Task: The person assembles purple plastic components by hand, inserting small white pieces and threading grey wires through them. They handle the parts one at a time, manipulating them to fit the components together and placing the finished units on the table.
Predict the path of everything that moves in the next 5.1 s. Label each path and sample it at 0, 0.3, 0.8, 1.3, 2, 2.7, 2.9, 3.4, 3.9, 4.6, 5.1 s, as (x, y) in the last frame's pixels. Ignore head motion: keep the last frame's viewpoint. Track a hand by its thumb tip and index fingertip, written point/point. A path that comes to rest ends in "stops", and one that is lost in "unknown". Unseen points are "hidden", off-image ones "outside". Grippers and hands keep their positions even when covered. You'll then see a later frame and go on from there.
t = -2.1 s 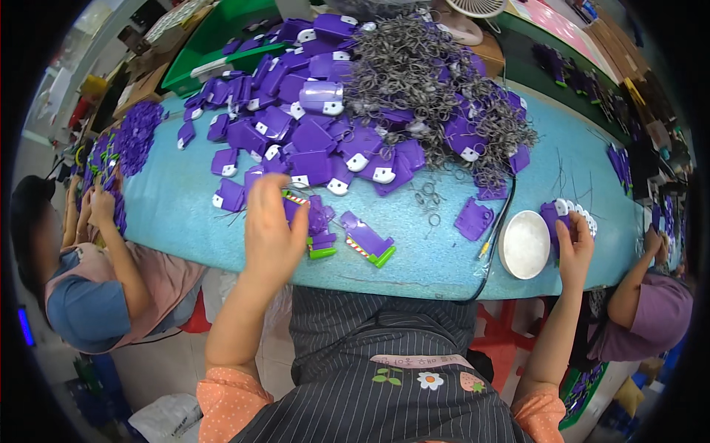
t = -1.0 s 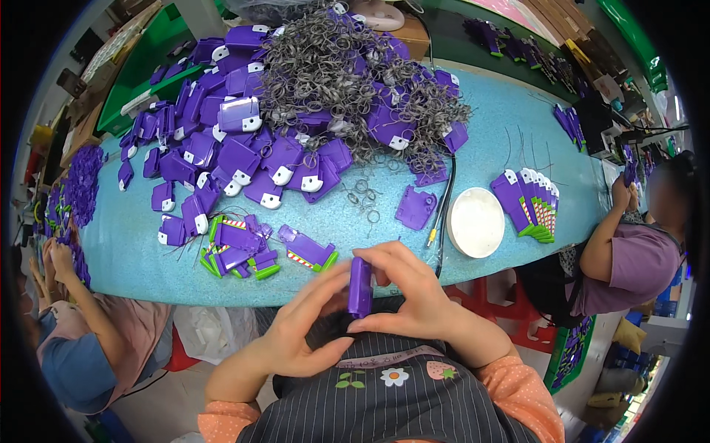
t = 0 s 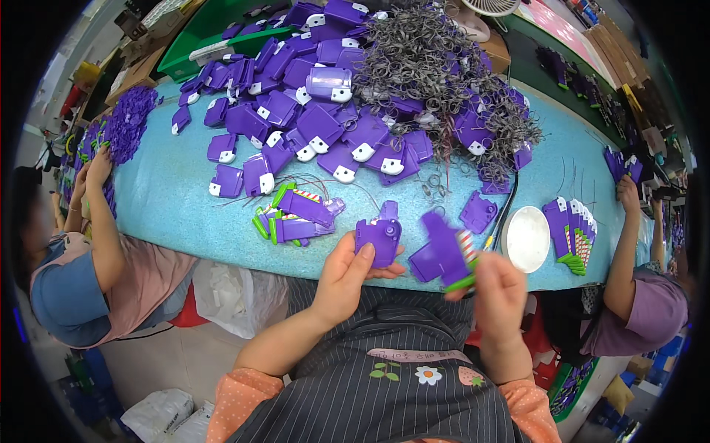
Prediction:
purple plastic housing base: (377, 241) (372, 252) (383, 271) (395, 289) (394, 284) (388, 278) (393, 288) (373, 286) (400, 235) (429, 285) (433, 306)
purple striped wing with green tip and wire: (450, 254) (385, 290) (386, 305) (400, 318) (401, 316) (402, 314) (399, 319) (387, 320) (419, 285) (428, 322) (424, 336)
small metal torsion spring: hidden hidden hidden hidden hidden hidden hidden (439, 182) (474, 223) (510, 280) (451, 300)
left hand: (368, 244)/(383, 234) (365, 256)/(379, 238) (382, 280)/(394, 261) (396, 304)/(401, 280) (394, 296)/(391, 273) (392, 295)/(396, 267) (389, 304)/(396, 281) (376, 299)/(383, 275) (404, 245)/(409, 225) (425, 302)/(436, 274) (424, 322)/(440, 299)
right hand: (479, 264)/(458, 260) (434, 296)/(415, 289) (425, 269)/(428, 248) (424, 284)/(432, 271) (410, 293)/(408, 267) (415, 277)/(407, 259) (425, 275)/(414, 255) (448, 187)/(450, 185) (488, 223)/(483, 222) (515, 288)/(519, 286) (463, 301)/(471, 292)

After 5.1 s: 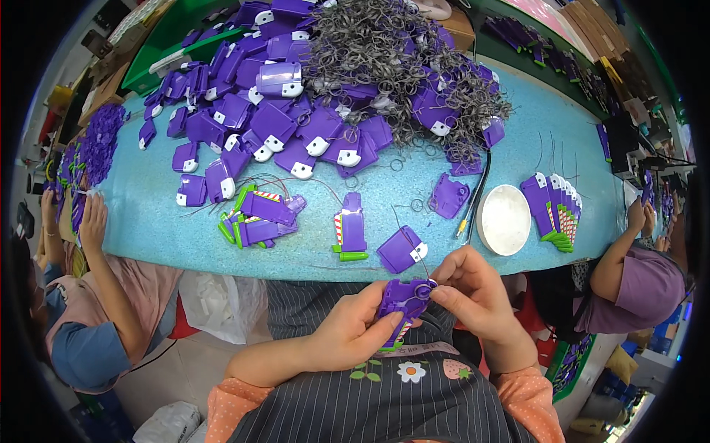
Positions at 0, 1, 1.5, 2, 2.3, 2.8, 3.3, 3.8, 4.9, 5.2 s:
purple plastic housing base: (405, 299) (373, 314) (377, 308) (385, 309) (382, 307) (398, 319) (408, 338) (381, 305) stops
purple housing cover with white corner: (402, 249) (388, 310) (387, 306) (394, 310) (392, 307) (406, 324) (410, 341) (389, 310) stops
purple striped wing with green tip and wire: (396, 332) (378, 352) (379, 349) (384, 345) (384, 339) (384, 337) (384, 335) (383, 333) (383, 337) (382, 338)
left hand: (397, 316)/(412, 291) (379, 339)/(389, 300) (386, 321)/(393, 300) (382, 324)/(393, 305) (382, 324)/(392, 304) (394, 335)/(401, 310) (395, 353)/(404, 334) (379, 323)/(384, 300) (380, 318)/(387, 311) (380, 321)/(387, 310)
right hand: (435, 292)/(443, 282) (401, 306)/(391, 287) (399, 305)/(393, 280) (409, 302)/(409, 291) (407, 307)/(416, 294) (422, 326)/(410, 287) (421, 352)/(411, 325) (410, 323)/(403, 297) (398, 319)/(394, 294) (401, 311)/(405, 279)

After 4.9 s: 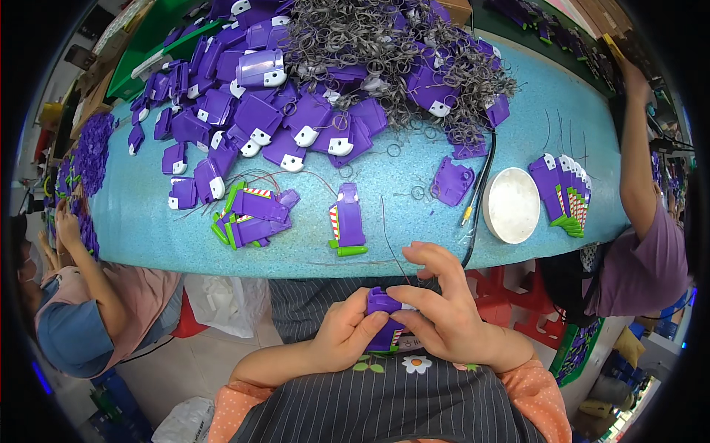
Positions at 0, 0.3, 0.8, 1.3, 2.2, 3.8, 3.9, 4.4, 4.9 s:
purple plastic housing base: (382, 299) (382, 303) (395, 312) (396, 305) (376, 291) (395, 301) (360, 282) (385, 287) (415, 299)
purple housing cover with white corner: (387, 308) (390, 311) (402, 320) (402, 313) (416, 337) (403, 308) (368, 288) (392, 293) (418, 304)
purple striped wing with green tip and wire: (385, 336) (385, 337) (401, 342) (397, 341) (383, 331) (408, 324) (402, 300) (409, 313) hidden
left hand: (382, 315)/(390, 306) (381, 319)/(389, 306) (387, 324)/(391, 308) (390, 332)/(400, 306) (379, 319)/(388, 278) (400, 314)/(403, 293) (374, 290)/(375, 267) (394, 294)/(391, 278) (410, 313)/(408, 282)
right hand: (400, 316)/(395, 292) (403, 309)/(407, 273) (406, 325)/(418, 317) (410, 317)/(407, 293) (430, 343)/(432, 327) (414, 309)/(428, 288) (405, 311)/(413, 290) (403, 308)/(405, 302) (421, 305)/(417, 287)

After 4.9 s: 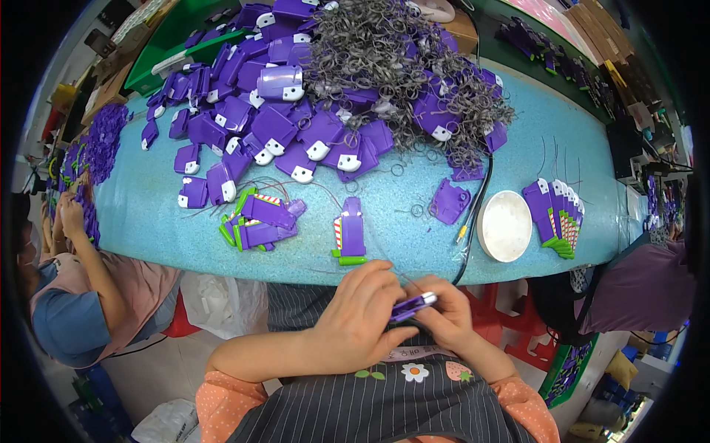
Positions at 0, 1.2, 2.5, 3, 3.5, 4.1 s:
purple plastic housing base: (410, 306) (534, 193) hidden hidden hidden hidden
purple housing cover with white corner: (414, 309) (539, 191) stops
purple plastic housing base: hidden (401, 269) (341, 250) (364, 287) (364, 290) (368, 291)
purple housing cover with white corner: hidden (407, 267) (414, 246) stops
purple striped wing with green tip and wire: (262, 235) (262, 235) (350, 297) (361, 330) (368, 325) (367, 318)
left hand: (405, 321)/(405, 290) (379, 293)/(389, 266) (331, 260)/(351, 242) (361, 293)/(377, 283) (362, 308)/(373, 283) (366, 305)/(376, 283)
right hand: (416, 314)/(412, 297) (393, 300)/(410, 239) (408, 299)/(393, 274) (393, 265)/(386, 247) (394, 287)/(399, 281) (400, 287)/(406, 285)

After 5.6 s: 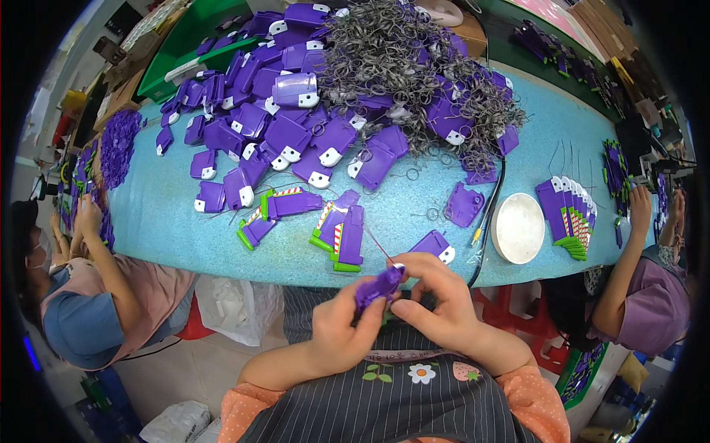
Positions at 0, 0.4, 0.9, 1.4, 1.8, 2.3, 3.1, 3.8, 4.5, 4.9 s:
purple plastic housing base: (379, 287) (372, 284) (323, 269) (382, 296) (415, 298) (416, 305) (388, 312) (400, 317) (398, 306) (385, 292)
purple housing cover with white corner: (433, 247) (433, 247) (433, 247) (433, 247) (433, 247) (433, 247) (440, 295) (407, 316) (404, 308) (392, 294)
purple striped wing with green tip and wire: (385, 313) (389, 322) (352, 300) (389, 334) (411, 336) (408, 340) (387, 354) (396, 354) (418, 325) (415, 315)
small metal torsion spring: hidden hidden hidden (514, 231) (492, 282) (435, 301) (400, 300) hidden hidden hidden
left hand: (380, 301)/(379, 275) (376, 304)/(378, 278) (327, 284)/(331, 257) (381, 314)/(393, 288) (409, 318)/(421, 290) (411, 324)/(425, 299) (388, 337)/(397, 305) (401, 328)/(407, 314) (397, 315)/(399, 296) (388, 301)/(393, 282)
right hand: (400, 295)/(396, 269) (390, 292)/(383, 280) (381, 215)/(378, 208) (529, 241)/(529, 240) (499, 295)/(500, 287) (447, 308)/(448, 303) (440, 297)/(446, 280) (419, 307)/(421, 284) (419, 324)/(431, 303) (414, 328)/(419, 319)

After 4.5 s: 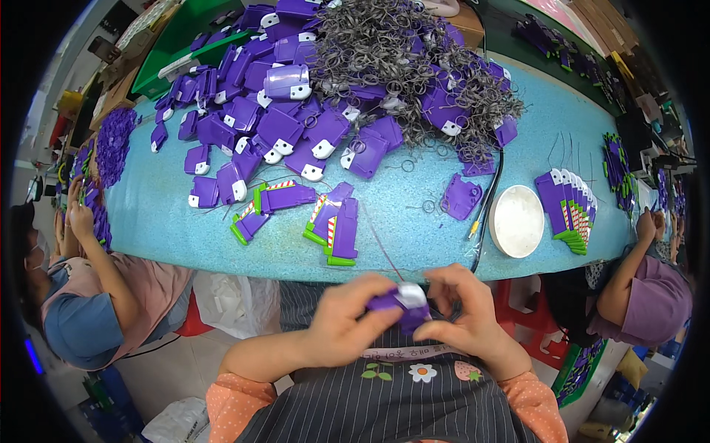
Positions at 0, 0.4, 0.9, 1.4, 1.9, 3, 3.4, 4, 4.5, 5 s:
purple plastic housing base: (394, 301) (381, 286) (532, 233) (542, 186) stops
purple housing cover with white corner: (401, 303) (388, 289) (536, 235) (544, 184) stops
purple striped wing with green tip and wire: (415, 321) (413, 310) (523, 261) (553, 215) stops
purple plastic housing base: hidden hidden (364, 153) (419, 251) (384, 279) (390, 302) (384, 284) (382, 292) stops
purple housing cover with white corner: (363, 154) (363, 154) (363, 154) (420, 252) (393, 281) (394, 243) stops
purple striped wing with green tip and wire: (343, 230) (343, 230) (343, 230) (343, 230) (343, 230) (369, 342) (375, 322) (385, 327) (386, 325) (390, 324)
left hand: (393, 310)/(396, 291) (384, 296)/(389, 276) (407, 254)/(393, 213) (381, 244)/(399, 227) (374, 298)/(383, 267) (386, 306)/(398, 294) (383, 293)/(397, 276) (377, 311)/(391, 282) (379, 307)/(392, 279) (383, 308)/(394, 284)
right hand: (416, 320)/(429, 299) (411, 324)/(417, 314) (526, 252)/(540, 235) (482, 280)/(505, 217) (387, 309)/(404, 250) (429, 247)/(408, 232) (410, 260)/(405, 235) (414, 283)/(419, 276) (412, 286)/(419, 279) (418, 288)/(423, 281)

